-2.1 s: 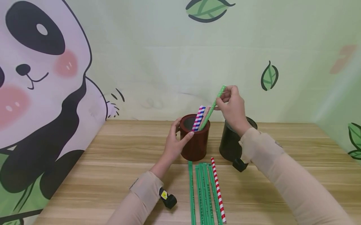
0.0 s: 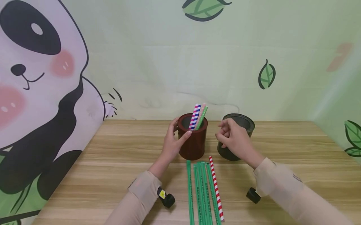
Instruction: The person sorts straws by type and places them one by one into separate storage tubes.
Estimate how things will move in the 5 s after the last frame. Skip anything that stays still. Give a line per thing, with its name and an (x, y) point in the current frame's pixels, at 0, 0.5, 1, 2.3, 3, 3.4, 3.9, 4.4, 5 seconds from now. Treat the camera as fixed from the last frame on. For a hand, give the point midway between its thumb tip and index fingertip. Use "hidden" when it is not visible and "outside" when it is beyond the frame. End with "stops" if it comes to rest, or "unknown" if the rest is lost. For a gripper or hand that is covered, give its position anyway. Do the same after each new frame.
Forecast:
red and white striped straw: (217, 188) (217, 188) (217, 188) (219, 187) (221, 181) (222, 169) (221, 138) (221, 114) (219, 101)
right hand: (213, 129) (213, 146) (210, 156) (207, 167) (210, 159) (213, 148) (218, 122) (221, 102) (221, 91)

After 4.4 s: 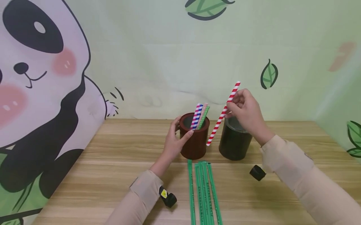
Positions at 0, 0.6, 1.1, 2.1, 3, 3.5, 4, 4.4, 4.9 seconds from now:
red and white striped straw: (223, 114) (221, 101) (215, 104) (209, 114) (206, 119) stops
left hand: (184, 122) (184, 123) (185, 122) (184, 122) (184, 122) (190, 120) (202, 140) (198, 158) (193, 169)
right hand: (223, 101) (223, 91) (215, 97) (205, 112) (207, 117) (214, 122) (233, 118) (243, 117) (242, 119)

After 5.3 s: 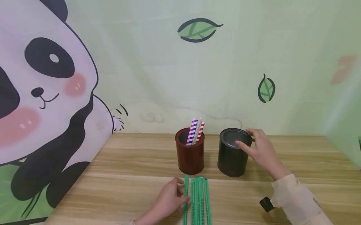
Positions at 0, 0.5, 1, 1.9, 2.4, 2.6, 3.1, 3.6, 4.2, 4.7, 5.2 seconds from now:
green wrapped straw: (186, 202) (185, 201) (183, 201) (192, 180) (200, 136) (200, 123) (211, 115) (223, 124) (224, 129) (230, 134) (230, 134)
left hand: (186, 185) (185, 187) (183, 187) (191, 159) (195, 126) (194, 117) (205, 113) (218, 121) (220, 132) (213, 132) (205, 142)

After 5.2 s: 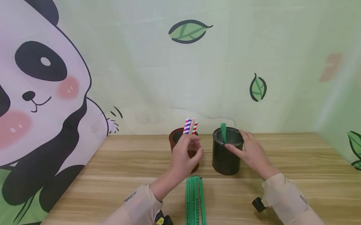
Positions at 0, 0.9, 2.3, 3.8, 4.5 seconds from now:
green wrapped straw: (188, 202) (188, 202) (189, 202) (182, 192) (195, 164)
left hand: (198, 141) (187, 166) (188, 188) (184, 175) (191, 144)

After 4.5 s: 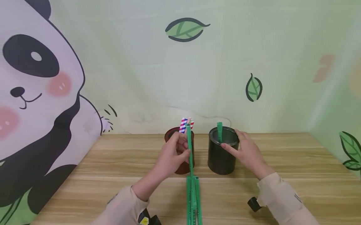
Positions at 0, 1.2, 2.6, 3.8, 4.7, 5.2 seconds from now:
green wrapped straw: (191, 164) (205, 116) (222, 132) (231, 134) stops
left hand: (187, 143) (198, 108) (217, 130) (205, 140) (194, 165) (190, 175)

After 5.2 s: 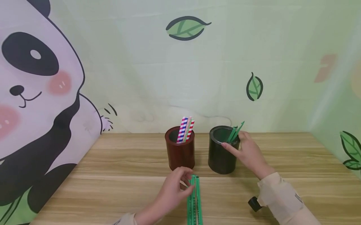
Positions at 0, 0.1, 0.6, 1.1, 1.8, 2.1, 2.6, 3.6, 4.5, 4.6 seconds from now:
green wrapped straw: (190, 204) (190, 204) (190, 204) (190, 202) (189, 202) (187, 203) (184, 199) (189, 183) (196, 141) (197, 133)
left hand: (191, 174) (190, 176) (189, 186) (188, 192) (188, 192) (186, 192) (184, 187) (189, 162) (193, 126) (193, 119)

